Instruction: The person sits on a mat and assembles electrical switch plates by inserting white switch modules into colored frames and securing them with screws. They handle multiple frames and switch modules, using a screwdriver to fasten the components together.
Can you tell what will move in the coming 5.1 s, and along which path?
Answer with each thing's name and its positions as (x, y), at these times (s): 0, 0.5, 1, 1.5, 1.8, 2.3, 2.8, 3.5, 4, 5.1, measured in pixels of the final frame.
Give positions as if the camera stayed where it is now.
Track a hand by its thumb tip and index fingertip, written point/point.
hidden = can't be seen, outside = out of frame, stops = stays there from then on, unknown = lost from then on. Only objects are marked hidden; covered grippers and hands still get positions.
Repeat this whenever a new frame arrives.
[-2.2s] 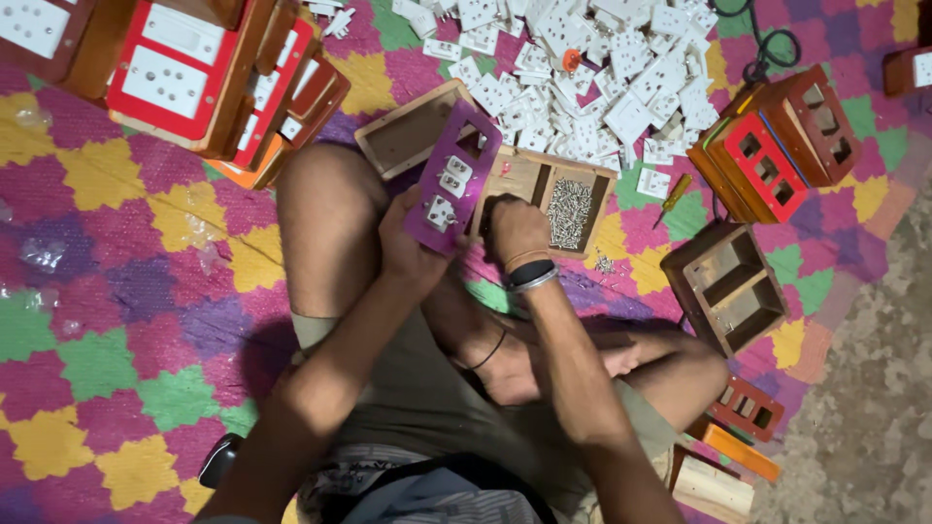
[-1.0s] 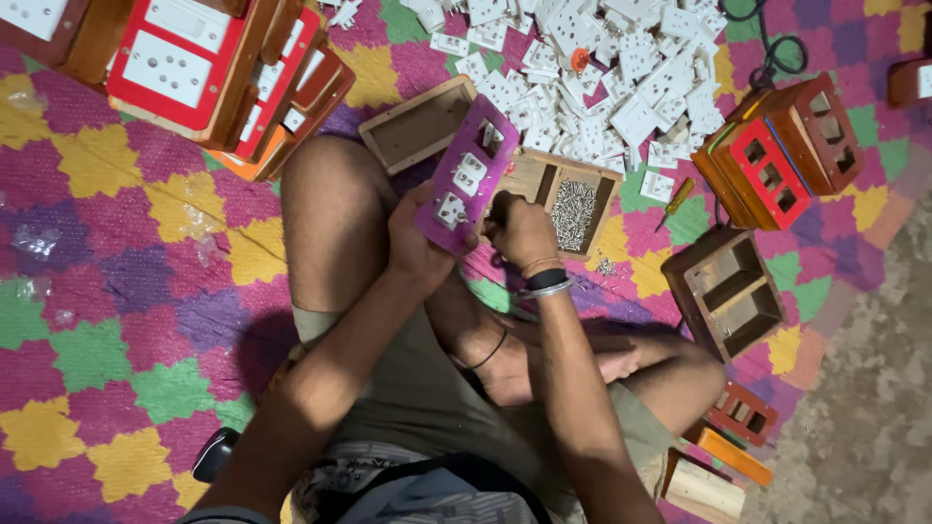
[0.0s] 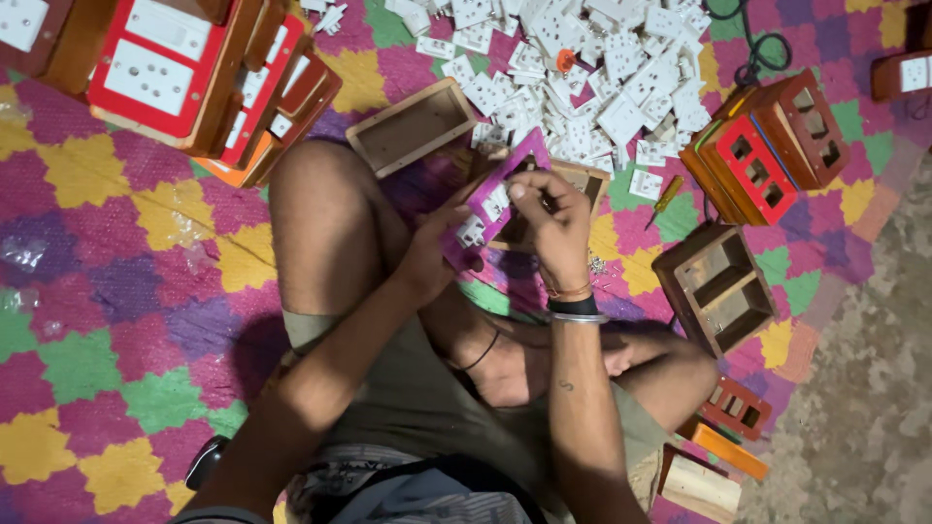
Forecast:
left hand: (462, 203)/(482, 200) (467, 216)/(495, 196) (468, 219)/(494, 196) (465, 218)/(493, 190) (471, 227)/(497, 199) (479, 229)/(503, 196) (472, 226)/(494, 195) (466, 225)/(491, 188) (460, 216)/(489, 180) (454, 211)/(484, 182)
right hand: (518, 193)/(516, 186) (516, 199)/(511, 193) (516, 201)/(512, 198) (512, 202)/(514, 202) (528, 189)/(531, 195) (518, 198)/(524, 208) (504, 204)/(509, 208) (498, 202)/(501, 202) (496, 197)/(500, 194) (502, 191)/(497, 185)

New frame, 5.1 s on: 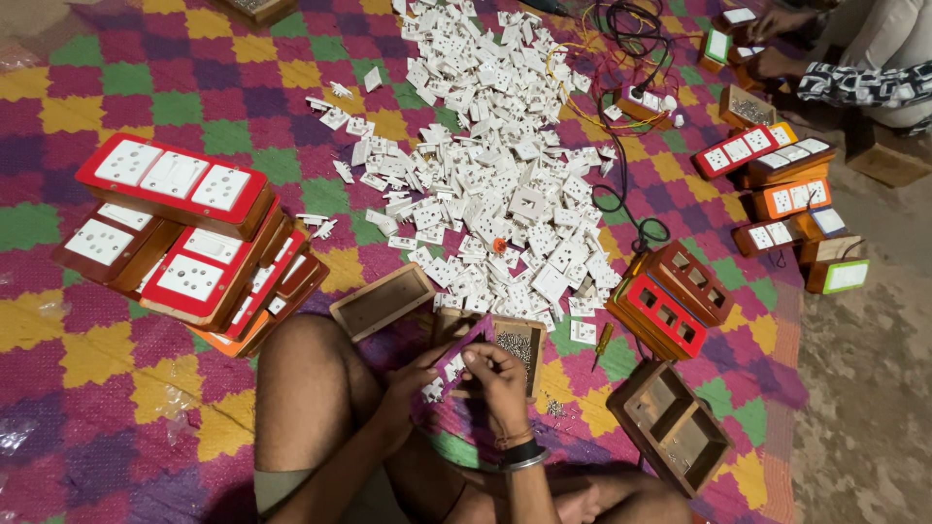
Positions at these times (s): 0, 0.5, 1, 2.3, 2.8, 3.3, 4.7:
purple three-slot switch plate: (453, 368) (447, 367) (446, 366) (451, 360) (420, 335) (461, 338) (452, 328)
left hand: (432, 372)/(453, 350) (429, 369)/(453, 347) (424, 364)/(445, 341) (444, 369)/(456, 339) (426, 371)/(431, 332) (488, 371)/(480, 327) (147, 504)/(76, 491)
right hand: (467, 356)/(464, 351) (464, 355)/(459, 352) (454, 353)/(457, 351) (470, 347)/(479, 343) (481, 349)/(479, 352) (512, 355)/(509, 361) (400, 349)/(397, 355)

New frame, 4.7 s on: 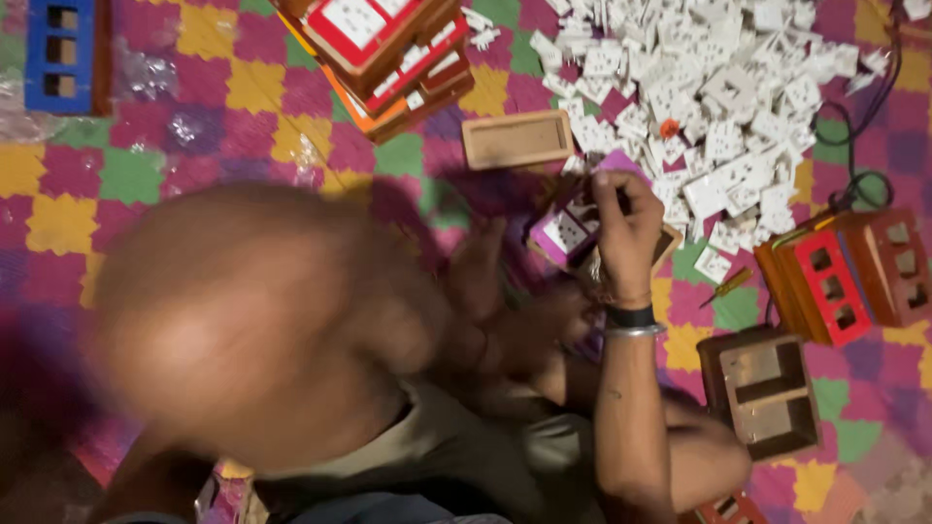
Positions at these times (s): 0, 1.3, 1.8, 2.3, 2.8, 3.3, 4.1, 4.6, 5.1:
stack of red and brown switch boxes: (379, 36) (367, 42) (375, 42) (382, 42) (385, 36) (384, 27) outside outside outside
left hand: (339, 223)/(291, 191) (313, 7)/(362, 12) (310, 7)/(371, 14) (322, 1)/(365, 3) outside/(371, 4) outside outside outside outside
right hand: (602, 178)/(593, 183) outside (458, 4)/outside (456, 20)/outside outside outside outside outside outside

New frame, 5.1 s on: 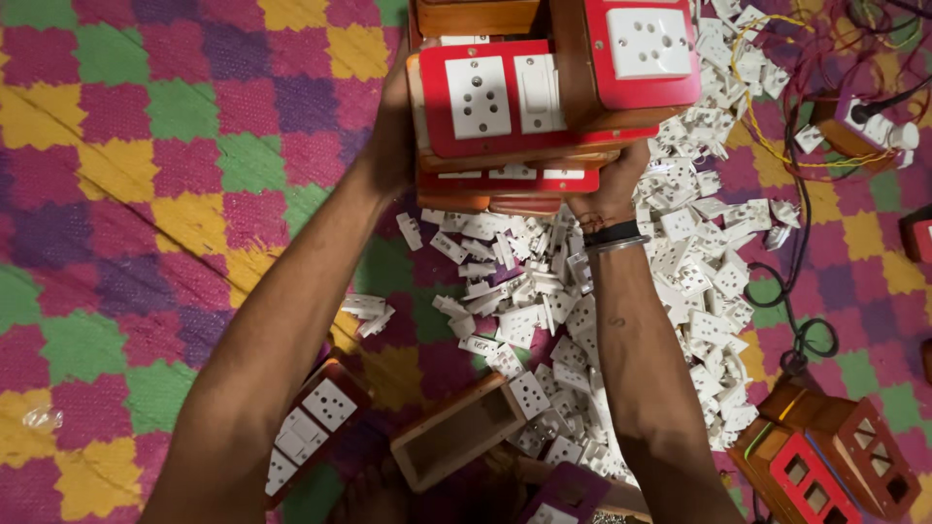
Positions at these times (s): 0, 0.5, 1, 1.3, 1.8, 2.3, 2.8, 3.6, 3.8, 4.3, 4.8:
stack of red and brown switch boxes: (536, 95) (496, 67) (476, 56) (479, 54) (479, 69) (474, 74) (477, 132) stops
purple-topped switch box: (222, 380) (222, 380) (222, 380) (222, 380) (222, 380) (222, 380) (222, 380) (258, 427) (251, 430) (266, 415) (417, 80)
brown-topped switch box: (303, 434) (303, 434) (303, 434) (303, 434) (303, 434) (303, 434) (303, 434) (312, 426) (311, 426) (381, 406) (409, 440)
left hand: (427, 47)/(472, 44) (401, 8)/outside outside outside outside (392, 9)/(424, 8) (216, 296)/(200, 261) (270, 508)/(218, 425) (251, 520)/(209, 431) (282, 472)/(224, 408) (463, 107)/(369, 49)
right hand: (636, 107)/(603, 97) (573, 63)/(547, 54) (545, 43)/(525, 37) (543, 41)/(524, 33) (560, 50)/(521, 48) (544, 56)/(508, 47) (590, 194)/(566, 193) (332, 496)/(297, 474) (317, 476)/(285, 455) (402, 497)/(386, 438) outside/(455, 477)

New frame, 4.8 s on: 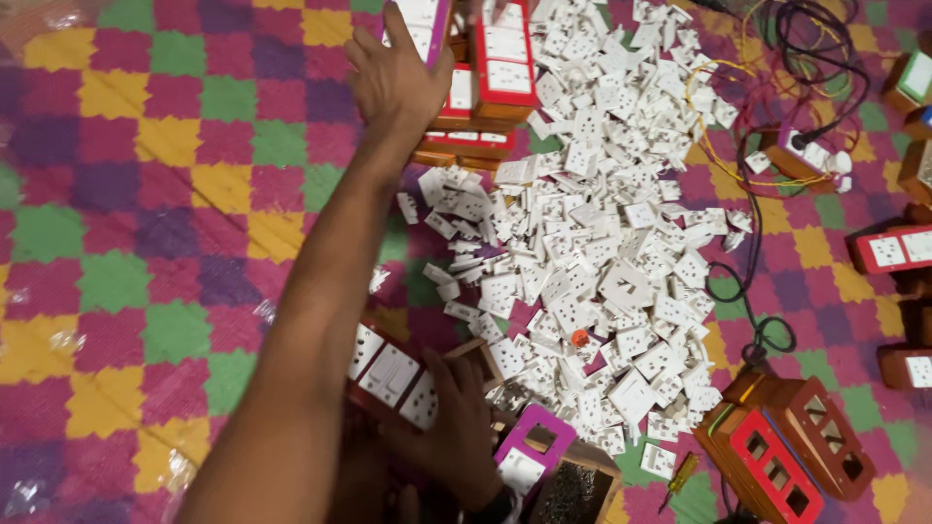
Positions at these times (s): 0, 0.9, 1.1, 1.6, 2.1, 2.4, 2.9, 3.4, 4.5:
purple three-slot switch plate: (521, 467) (521, 467) (521, 467) (521, 467) (521, 467) (494, 509) (389, 474) (397, 446) (393, 473)
brown-topped switch box: (390, 376) (527, 92) (514, 35) hidden hidden hidden hidden hidden hidden
white socket module: hidden hidden hidden hidden hidden hidden hidden (571, 396) (445, 473)
left hand: (450, 44)/outside (419, 68)/(379, 22) (404, 95)/(368, 54) (325, 354)/(308, 324) (469, 497)/(465, 442) outside/(492, 458) (422, 513)/(419, 430) (430, 497)/(410, 410) (430, 509)/(420, 429)
right hand: (382, 419)/(427, 353) (512, 117)/(552, 104) (483, 40)/(539, 23) unknown

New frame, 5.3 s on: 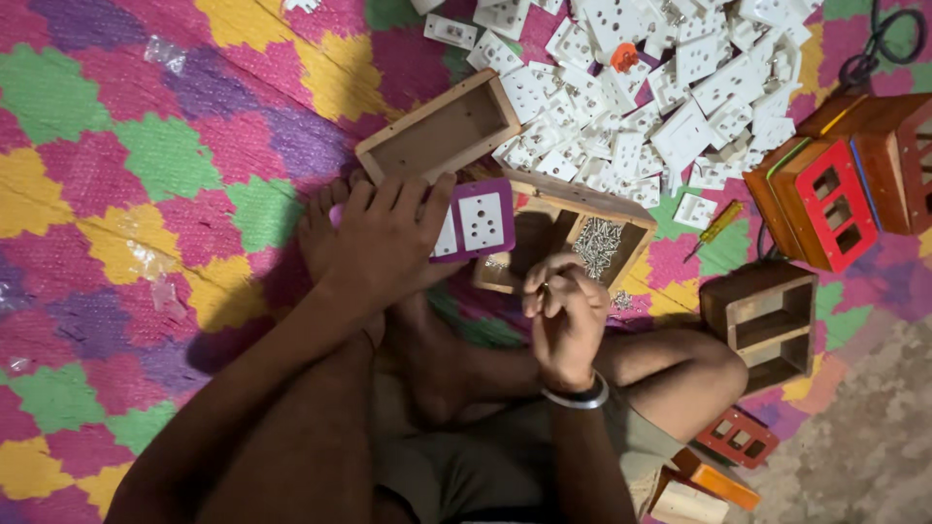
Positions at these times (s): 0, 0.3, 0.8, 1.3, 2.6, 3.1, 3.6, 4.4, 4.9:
purple three-slot switch plate: (425, 226) (428, 227) (427, 229) (428, 230) (430, 246) (431, 244) (430, 244) (447, 256) (438, 259)
white socket module: (482, 221) (483, 222) (482, 225) (481, 226) (479, 240) (479, 234) (479, 236) (486, 258) (488, 260)
small metal screw: (542, 291) (481, 283) (480, 280) (489, 265) hidden hidden hidden hidden hidden
left hand: (459, 259)/(447, 175) (452, 262)/(448, 177) (454, 263)/(449, 178) (453, 264)/(449, 182) (455, 282)/(452, 197) (459, 279)/(450, 191) (460, 279)/(451, 192) (458, 260)/(470, 209) (452, 282)/(462, 208)
right hand: (562, 280)/(556, 307) (501, 280)/(508, 285) (491, 278)/(480, 270) (500, 262)/(499, 256) (481, 264)/(492, 263) (576, 263)/(587, 252) (602, 271)/(597, 270) (502, 248)/(514, 251) (500, 244)/(523, 230)

